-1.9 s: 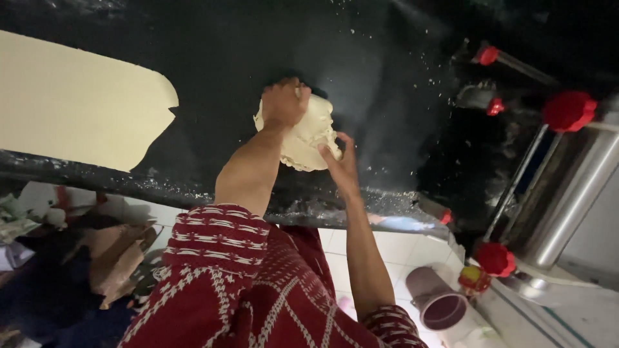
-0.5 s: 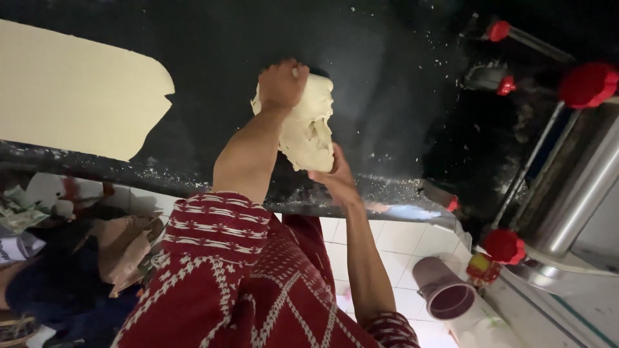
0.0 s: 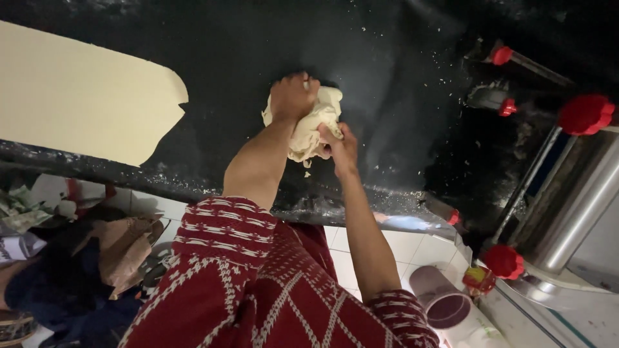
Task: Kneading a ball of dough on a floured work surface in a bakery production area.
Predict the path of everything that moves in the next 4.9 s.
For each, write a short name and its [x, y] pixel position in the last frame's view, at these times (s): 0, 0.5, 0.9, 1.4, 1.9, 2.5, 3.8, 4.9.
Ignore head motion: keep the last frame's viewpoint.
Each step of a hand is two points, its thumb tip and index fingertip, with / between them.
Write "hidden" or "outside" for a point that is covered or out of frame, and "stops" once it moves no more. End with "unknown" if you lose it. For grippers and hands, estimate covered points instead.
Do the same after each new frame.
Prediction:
lump of pale dough: [308, 120] [317, 120] [317, 129] [320, 125] [318, 118] [317, 120] [309, 126] [310, 111]
left hand: [314, 81]/[307, 85] [317, 79]/[312, 82] [322, 116]/[314, 104] [318, 96]/[311, 101] [317, 87]/[313, 91] [313, 105]/[284, 88] [290, 100]/[285, 75] [307, 58]/[307, 75]
right hand: [321, 125]/[327, 128] [331, 102]/[338, 109] [322, 124]/[334, 123] [346, 97]/[337, 109] [342, 94]/[333, 105] [321, 91]/[336, 75] [306, 111]/[325, 86] [328, 65]/[328, 71]

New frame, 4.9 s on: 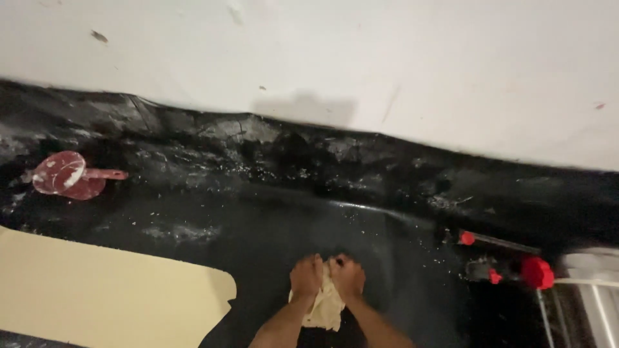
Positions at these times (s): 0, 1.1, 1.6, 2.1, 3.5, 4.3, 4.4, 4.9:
lump of pale dough: [324, 296] [323, 296] [322, 296] [318, 295] [326, 282] [319, 277] [319, 276] [316, 271]
left hand: [317, 256]/[319, 269] [323, 290]/[315, 268] [310, 269]/[309, 273] [309, 267]/[309, 264] [325, 266]/[317, 254] [306, 245]/[302, 256] [306, 243]/[303, 255] [298, 239]/[299, 251]
right hand: [333, 260]/[334, 264] [324, 281]/[328, 264] [319, 267]/[324, 260] [323, 263]/[323, 260] [337, 258]/[335, 257] [331, 256]/[334, 256] [331, 256]/[333, 255] [327, 252]/[331, 252]

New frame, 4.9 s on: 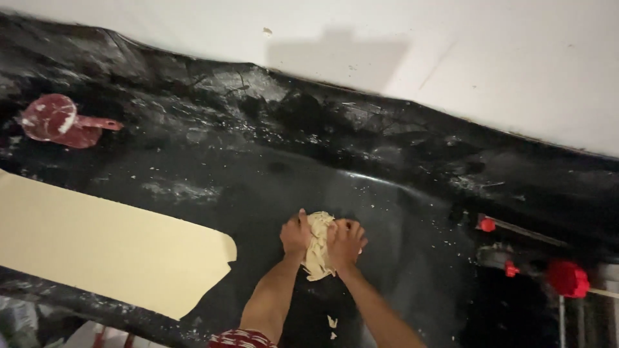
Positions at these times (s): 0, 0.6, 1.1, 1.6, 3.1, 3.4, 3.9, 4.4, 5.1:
left hand: [304, 210]/[304, 222] [301, 213]/[303, 222] [305, 223]/[310, 233] [309, 221]/[310, 231] [303, 216]/[306, 228] [304, 218]/[308, 229] [306, 218]/[308, 227] [307, 215]/[307, 220] [316, 214]/[317, 222]
right hand: [334, 226]/[338, 226] [331, 223]/[331, 218] [339, 220]/[338, 220] [338, 219]/[337, 219] [313, 209]/[318, 221] [320, 208]/[324, 216] [320, 203]/[326, 216] [327, 216]/[326, 216] [324, 207]/[326, 215]

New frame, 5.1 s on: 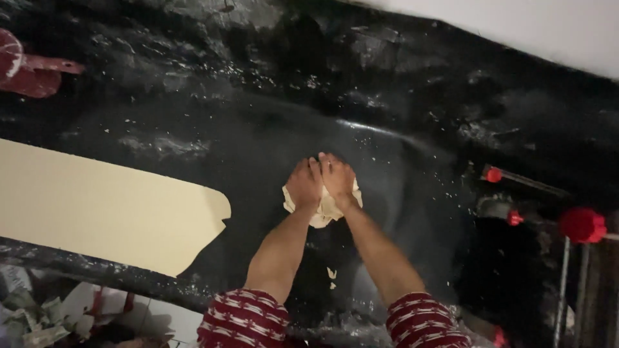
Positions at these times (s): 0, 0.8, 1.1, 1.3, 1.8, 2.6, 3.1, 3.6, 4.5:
small dough scraps: [332, 277] [332, 277] [332, 277] [332, 277] [332, 277] [336, 259] [338, 196] hidden hidden
left hand: [311, 161]/[312, 169] [315, 157]/[314, 169] [323, 188]/[309, 169] [324, 183]/[306, 167] [315, 176]/[310, 173] [312, 176]/[309, 170] [312, 178]/[309, 171] [313, 177]/[309, 169] [306, 195]/[285, 180]
right hand: [319, 153]/[322, 162] [326, 167]/[333, 165] [333, 163]/[338, 162] [327, 182]/[337, 164] [331, 179]/[338, 165] [333, 258]/[333, 262] [334, 199]/[337, 192] [353, 171]/[350, 168] [339, 156]/[340, 164]

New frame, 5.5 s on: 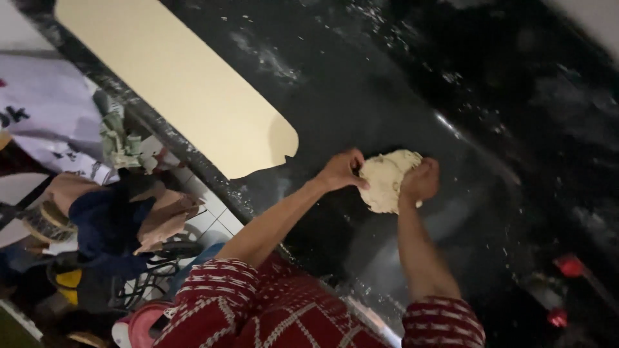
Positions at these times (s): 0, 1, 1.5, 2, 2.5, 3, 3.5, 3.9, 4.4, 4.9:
lump of pale dough: [389, 180] [392, 179] [364, 215] [362, 220] [362, 225] [358, 226] [358, 225] [354, 222] [359, 214] [366, 209]
left hand: [370, 187]/[364, 165] [376, 172]/[375, 151] [371, 184]/[361, 180] [364, 182]/[355, 185] [362, 179]/[355, 181] [360, 176]/[354, 176] [362, 178]/[358, 180] [376, 218]/[382, 187] [384, 210]/[385, 184] [399, 174]/[381, 174]
right hand: [431, 164]/[424, 160] [429, 165]/[426, 163] [377, 227]/[381, 229] [353, 221]/[375, 227] [356, 238]/[358, 241] [355, 246]/[358, 253] [352, 241]/[358, 250] [387, 228]/[391, 225] [382, 225]/[384, 222] [386, 227]/[384, 225]

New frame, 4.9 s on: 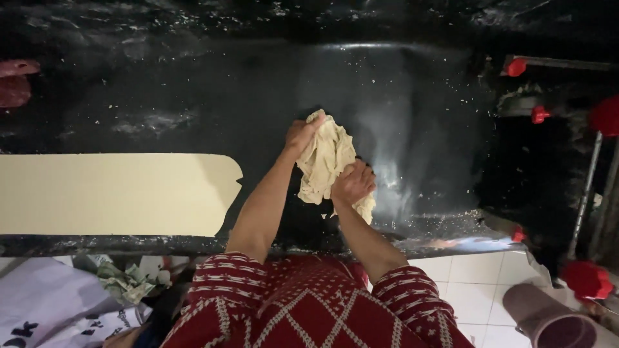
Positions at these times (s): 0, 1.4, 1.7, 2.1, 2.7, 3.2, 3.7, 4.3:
lump of pale dough: [330, 164] [316, 164] [309, 171] [313, 170] [317, 171] [324, 161] [321, 164] [319, 167]
left hand: [325, 116]/[318, 128] [287, 143]/[286, 149] [276, 147]/[288, 148] [300, 171]/[299, 177] [300, 177]/[289, 169] [311, 170]/[289, 165] [313, 172]/[299, 168] [307, 188]/[299, 172]
right hand: [357, 164]/[355, 164] [350, 161]/[349, 164] [343, 162]/[343, 165] [348, 165]/[348, 164] [309, 174]/[320, 153] [349, 144]/[351, 137] [349, 135]/[358, 141] [343, 159]/[359, 139]

